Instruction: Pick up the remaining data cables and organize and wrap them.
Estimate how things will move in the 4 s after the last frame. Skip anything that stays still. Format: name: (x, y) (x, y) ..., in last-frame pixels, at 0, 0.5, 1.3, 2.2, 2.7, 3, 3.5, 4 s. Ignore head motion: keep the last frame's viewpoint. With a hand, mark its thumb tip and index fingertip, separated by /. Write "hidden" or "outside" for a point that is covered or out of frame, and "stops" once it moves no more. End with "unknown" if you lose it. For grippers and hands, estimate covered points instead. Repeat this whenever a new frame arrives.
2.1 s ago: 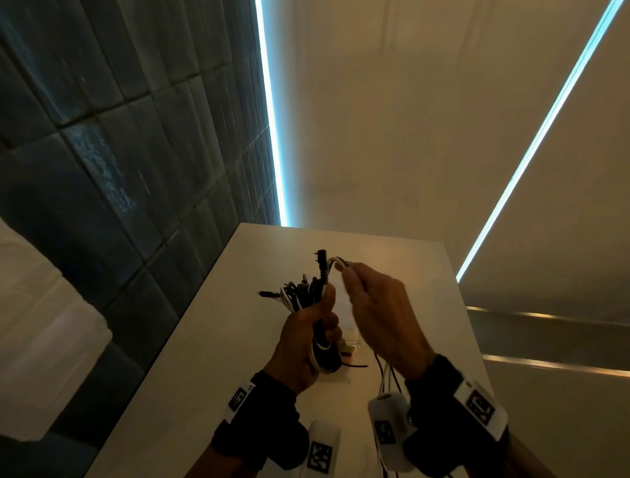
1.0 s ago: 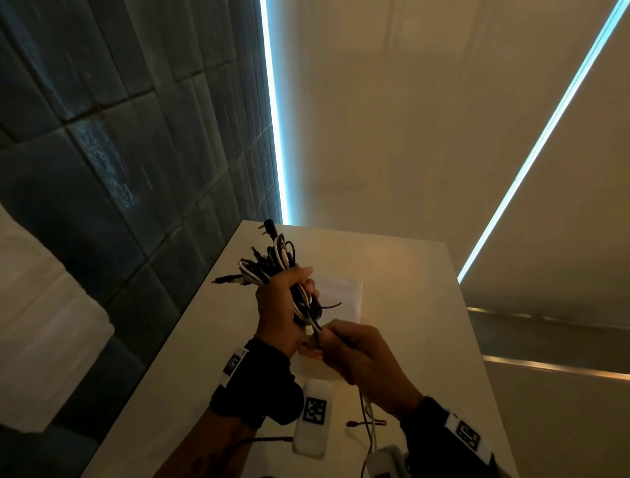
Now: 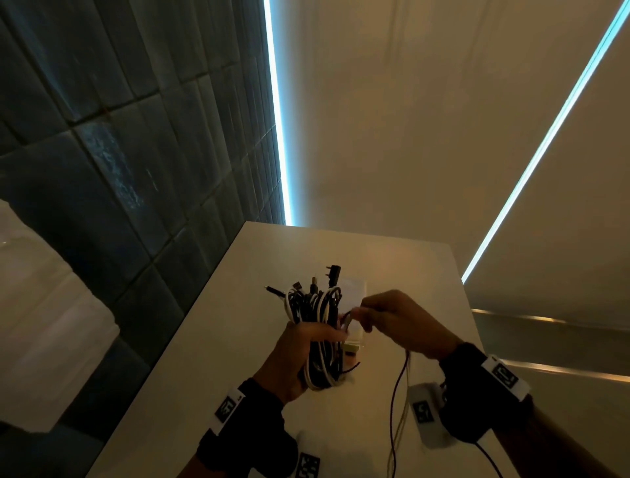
bundle of black and white data cables: (318, 333) (327, 335) (295, 306) (301, 293) (294, 304) (327, 329) (324, 325) (298, 310)
left hand: (353, 337)/(357, 322) (357, 334)/(353, 324) (316, 286)/(316, 288) (328, 280)/(316, 289) (319, 291)/(310, 290) (353, 326)/(353, 317) (352, 323)/(356, 304) (326, 303)/(319, 309)
right hand: (351, 307)/(367, 330) (352, 287)/(364, 310) (383, 317)/(366, 336) (319, 323)/(313, 319) (349, 349)/(355, 374) (359, 303)/(362, 323) (348, 289)/(348, 304) (386, 292)/(379, 318)

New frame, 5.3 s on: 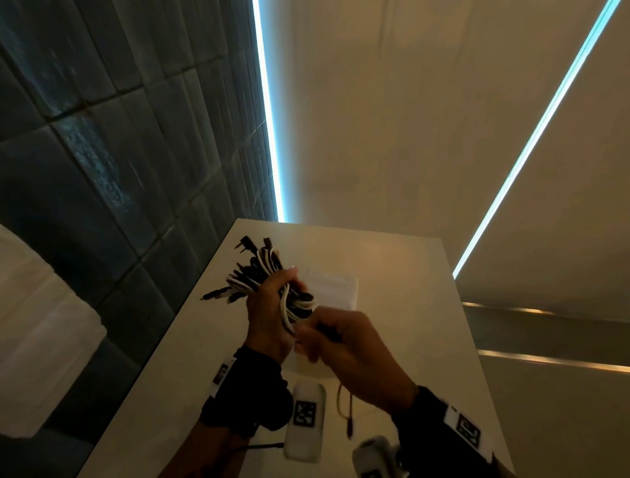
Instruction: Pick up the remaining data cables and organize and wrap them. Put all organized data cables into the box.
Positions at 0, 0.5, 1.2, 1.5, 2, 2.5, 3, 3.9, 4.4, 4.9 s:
bundle of black and white data cables: (276, 286) (303, 318) (310, 333) (292, 320) (306, 325) (299, 327) (317, 327) (252, 369) (239, 381) (251, 383)
small reddish-brown box drawer: (321, 357) (321, 357) (321, 357) (321, 357) (321, 357) (321, 357) (321, 357) (321, 357) (285, 335) (302, 362)
left hand: (297, 271)/(295, 283) (331, 317)/(332, 297) (340, 330)/(342, 324) (317, 309)/(309, 310) (318, 297)/(333, 300) (327, 321)/(324, 310) (342, 346)/(347, 322) (263, 391)/(257, 387) (250, 400)/(257, 377) (261, 406)/(266, 382)
right hand: (303, 326)/(308, 347) (344, 312)/(354, 336) (336, 310)/(347, 309) (367, 300)/(355, 308) (324, 304)/(317, 307) (329, 334)/(326, 335) (295, 327)/(303, 276) (317, 370)/(317, 366) (317, 366)/(318, 363) (313, 409)/(311, 411)

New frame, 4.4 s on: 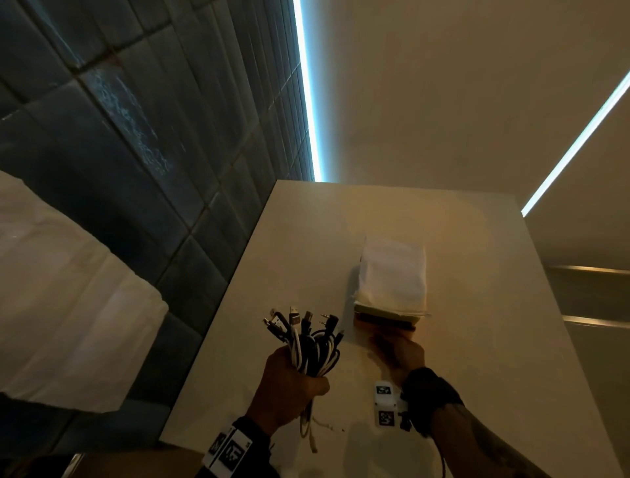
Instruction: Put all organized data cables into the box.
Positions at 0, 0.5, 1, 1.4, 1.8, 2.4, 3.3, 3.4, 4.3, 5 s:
bundle of black and white data cables: (311, 363) (323, 363) (368, 384) (391, 408) (395, 404) (382, 352) (379, 338) (378, 339) (383, 347) (383, 346)
small reddish-brown box drawer: (384, 331) (385, 348) stops
left hand: (326, 384)/(330, 359) (336, 388)/(338, 363) (355, 397)/(365, 381) (364, 405)/(380, 390) (377, 402)/(387, 384) (362, 360)/(343, 343) (364, 353)/(356, 344) (360, 354)/(354, 346) (362, 362)/(361, 352) (362, 367)/(357, 364)
right hand: (382, 340)/(382, 336) (382, 385)/(379, 386) (400, 347)/(392, 379) (368, 398)/(348, 393) (378, 413)/(375, 414) (378, 348)/(364, 352) (365, 323)/(384, 339) (367, 323)/(388, 338) (407, 352)/(410, 361) (390, 372)/(406, 375)

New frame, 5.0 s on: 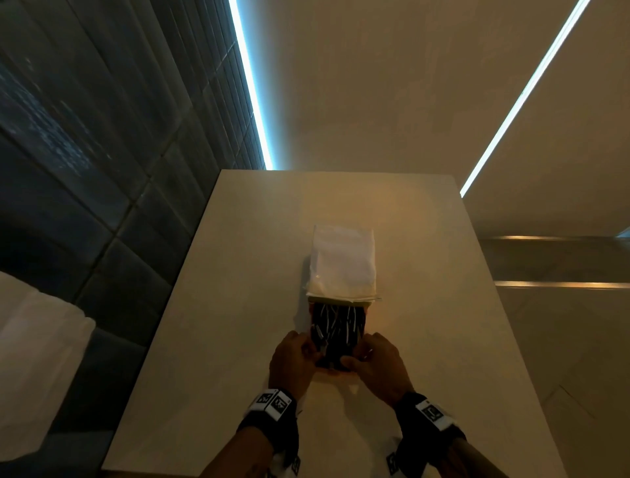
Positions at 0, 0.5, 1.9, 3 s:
bundle of black and white data cables: (338, 333) (339, 332) (339, 332) (338, 309)
small reddish-brown box drawer: (338, 342) (338, 342) (340, 341) (339, 308)
left hand: (318, 357)/(313, 355) (330, 341)/(315, 342) (341, 364)/(320, 356) (322, 316)/(316, 305)
right hand: (345, 359)/(361, 359) (343, 353)/(351, 360) (340, 351)/(364, 356) (355, 316)/(372, 316)

